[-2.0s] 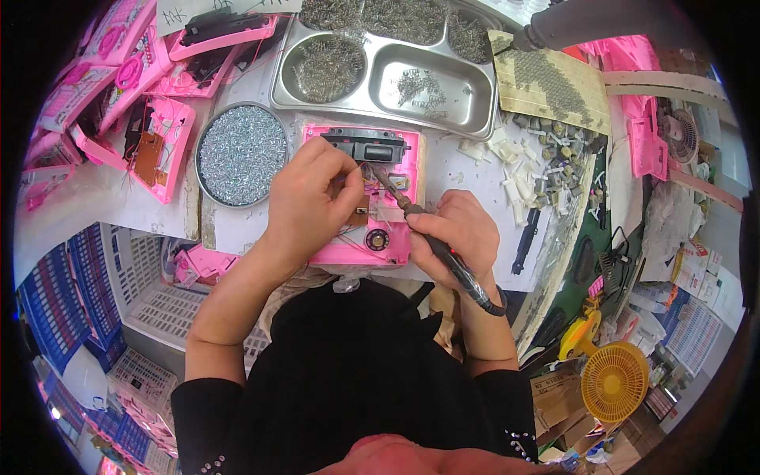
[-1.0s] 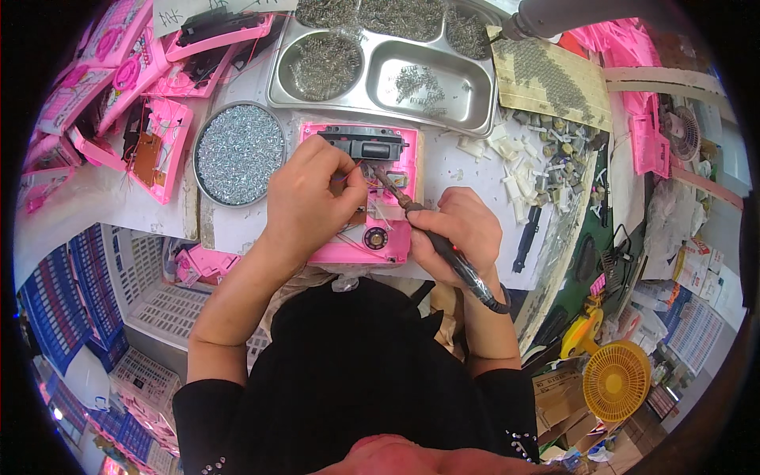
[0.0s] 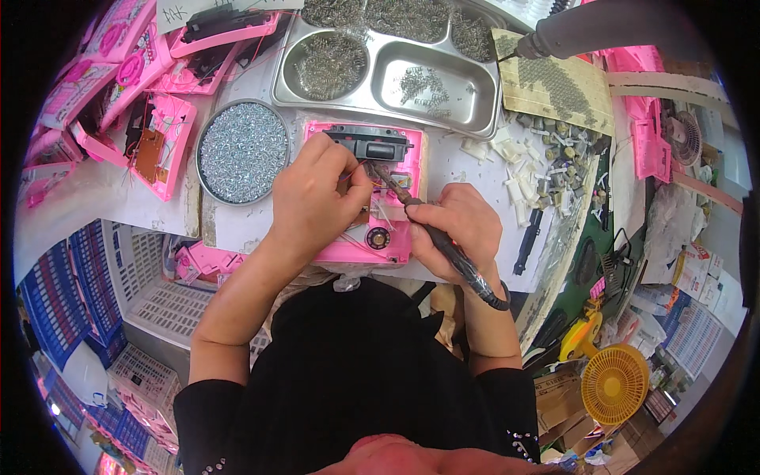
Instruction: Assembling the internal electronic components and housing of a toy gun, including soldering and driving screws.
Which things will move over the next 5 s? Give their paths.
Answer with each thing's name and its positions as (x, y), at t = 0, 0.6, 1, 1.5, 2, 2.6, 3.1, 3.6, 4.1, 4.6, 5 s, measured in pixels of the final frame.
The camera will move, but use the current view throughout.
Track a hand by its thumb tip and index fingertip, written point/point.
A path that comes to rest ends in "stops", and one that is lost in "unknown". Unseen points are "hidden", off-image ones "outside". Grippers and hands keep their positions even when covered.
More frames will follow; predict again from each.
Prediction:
soldering iron with black handle: (438, 237) (441, 239) (457, 248) (439, 239) (459, 249) (492, 258) (397, 244) (388, 233) (433, 223) (412, 231) (393, 231)
left hand: (356, 172)/(348, 173) (356, 169)/(347, 172) (355, 168)/(347, 172) (355, 168)/(348, 171) (355, 169)/(347, 167) (374, 225)/(383, 214) (363, 204)/(359, 196) (365, 205)/(361, 198) (379, 214)/(378, 203) (378, 213)/(380, 201) (372, 216)/(374, 205)
right hand: (414, 218)/(414, 211) (414, 221)/(415, 212) (433, 235)/(437, 221) (413, 219)/(414, 210) (437, 236)/(443, 224) (474, 249)/(486, 238) (376, 242)/(390, 218) (376, 248)/(375, 224) (407, 222)/(432, 197) (388, 239)/(397, 215) (375, 248)/(378, 221)

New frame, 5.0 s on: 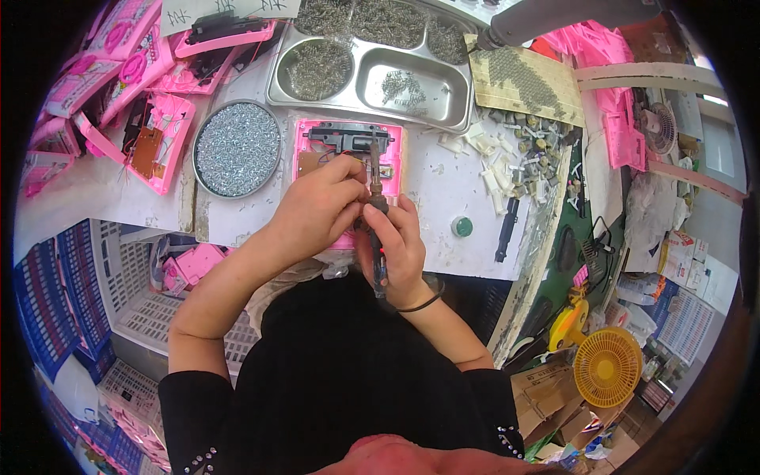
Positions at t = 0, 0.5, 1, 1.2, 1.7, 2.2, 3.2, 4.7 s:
soldering iron with black handle: (378, 220) (449, 246) (448, 253) (442, 250) (438, 247) (450, 251) (442, 248) (597, 258)
left hand: (358, 207)/(360, 196) (356, 215)/(354, 204) (355, 213)/(354, 204) (353, 214)/(355, 205) (355, 215)/(356, 204) (355, 216)/(357, 208) (355, 222)/(356, 210) (343, 210)/(358, 192)
right hand: (361, 239)/(363, 208) (426, 247)/(441, 230) (424, 261)/(423, 244) (420, 258)/(415, 242) (414, 256)/(410, 236) (433, 259)/(426, 240) (418, 257)/(413, 239) (591, 292)/(584, 289)

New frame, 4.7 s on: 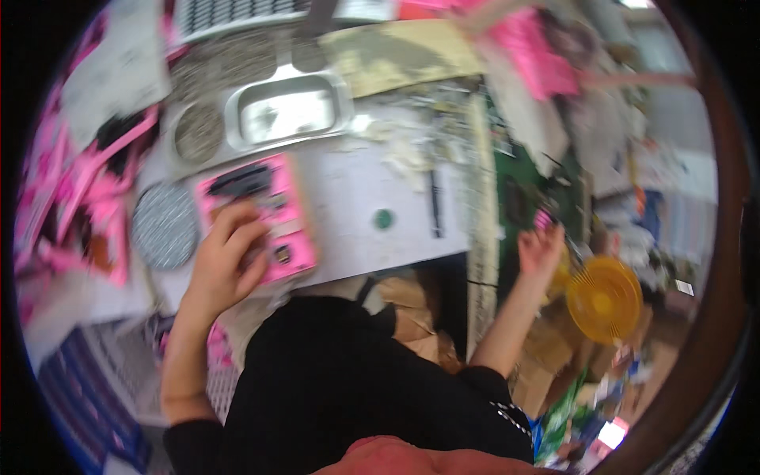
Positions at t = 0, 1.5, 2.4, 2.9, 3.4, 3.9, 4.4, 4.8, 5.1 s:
left hand: (260, 248)/(262, 229) (260, 272)/(268, 249) (265, 229)/(264, 212) (273, 233)/(278, 201) (277, 232)/(281, 200) (286, 248)/(281, 205) (286, 250)/(281, 201) (270, 247)/(265, 210) (267, 248)/(262, 215)
right hand: (557, 226)/(549, 226) (282, 256)/(271, 235) (285, 205)/(299, 200) (296, 197)/(302, 196) (297, 207)/(293, 194) (298, 200)/(299, 194) (297, 200)/(301, 193) (296, 195)/(304, 191) (296, 193)/(298, 188)

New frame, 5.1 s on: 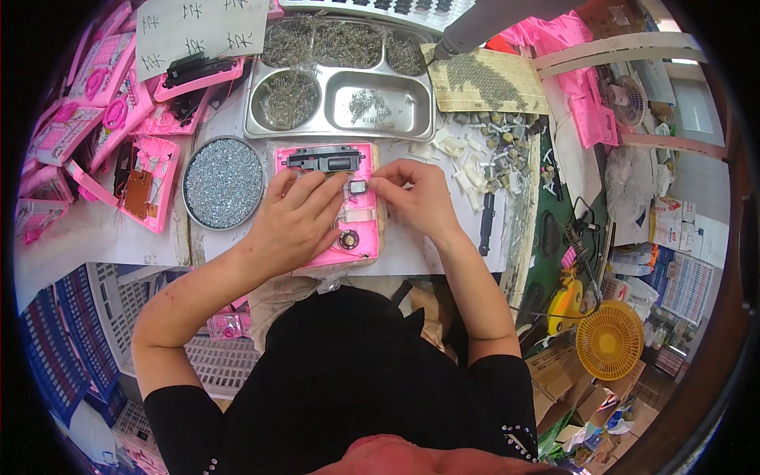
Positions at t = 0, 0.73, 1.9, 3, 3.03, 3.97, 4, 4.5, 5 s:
pink plastic back cover: (596, 116) (596, 116) (578, 109) (359, 152) (347, 147) (332, 199) stops
left hand: (332, 228)/(339, 195) (317, 227)/(333, 197) (308, 235)/(326, 203) (330, 209)/(313, 139) (324, 200)/(301, 131) (307, 230)/(277, 174) (306, 230)/(276, 174) (296, 235)/(272, 195) (298, 238)/(279, 196)
right hand: (372, 184)/(374, 179) (363, 195)/(360, 182) (562, 116)/(571, 121) (403, 198)/(409, 155) (397, 194)/(409, 150) (363, 232)/(370, 189) (363, 232)/(369, 189) (363, 241)/(360, 198) (357, 235)/(356, 201)

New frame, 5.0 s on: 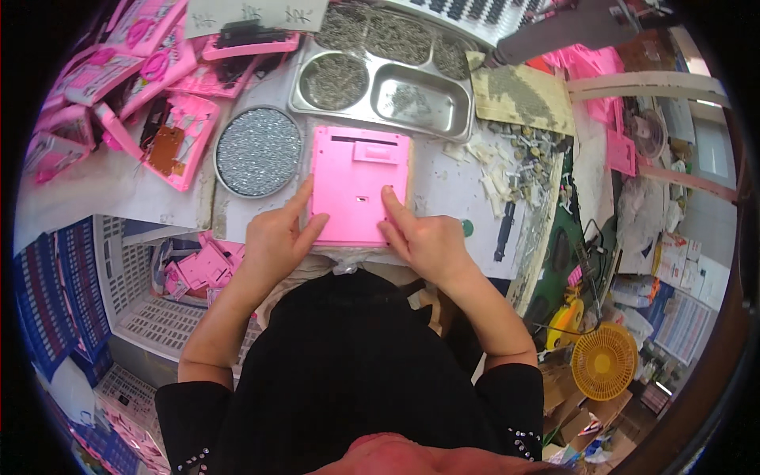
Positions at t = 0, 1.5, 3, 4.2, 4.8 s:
left hand: (324, 221)/(310, 176) (273, 153)/(263, 150) (314, 159)/(304, 162) (395, 138)/(383, 134) (399, 147)/(384, 135)
right hand: (383, 226)/(386, 193) (387, 221)/(394, 197) (416, 172)/(417, 169) (397, 202)/(395, 191) (456, 127)/(454, 121)

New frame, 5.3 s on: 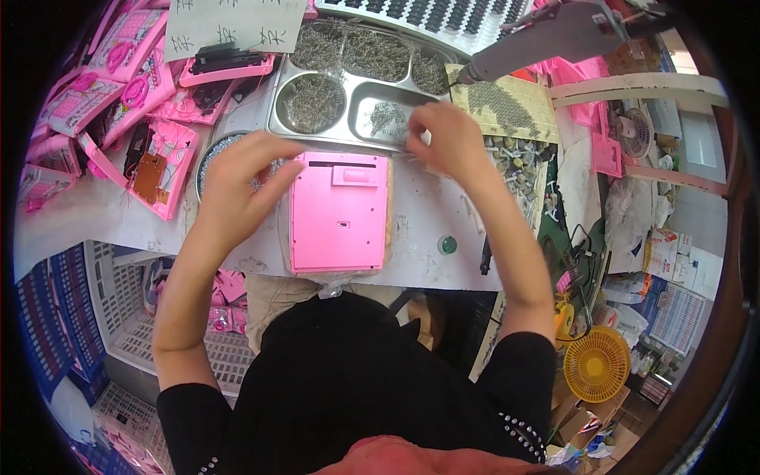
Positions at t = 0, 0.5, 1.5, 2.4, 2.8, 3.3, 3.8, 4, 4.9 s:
grey electric screwdriver: (549, 39) (549, 39) (507, 235) (496, 290) (470, 283) (493, 301) (476, 308) (474, 311) (422, 312)
left hand: (297, 164)/(297, 154) (235, 180)/(229, 171) (333, 261)/(345, 239) (344, 264)/(360, 228) (340, 268)/(348, 220) (241, 162)/(234, 159) (246, 183)/(240, 179) (331, 250)/(328, 242) (336, 250)/(334, 244)
right hand: (415, 134)/(417, 131) (376, 245)/(375, 241) (419, 251)/(429, 200) (422, 306)/(440, 270) (383, 289)/(403, 261) (413, 292)/(432, 275) (402, 292)/(414, 279) (394, 293)/(410, 281) (353, 282)/(372, 274)

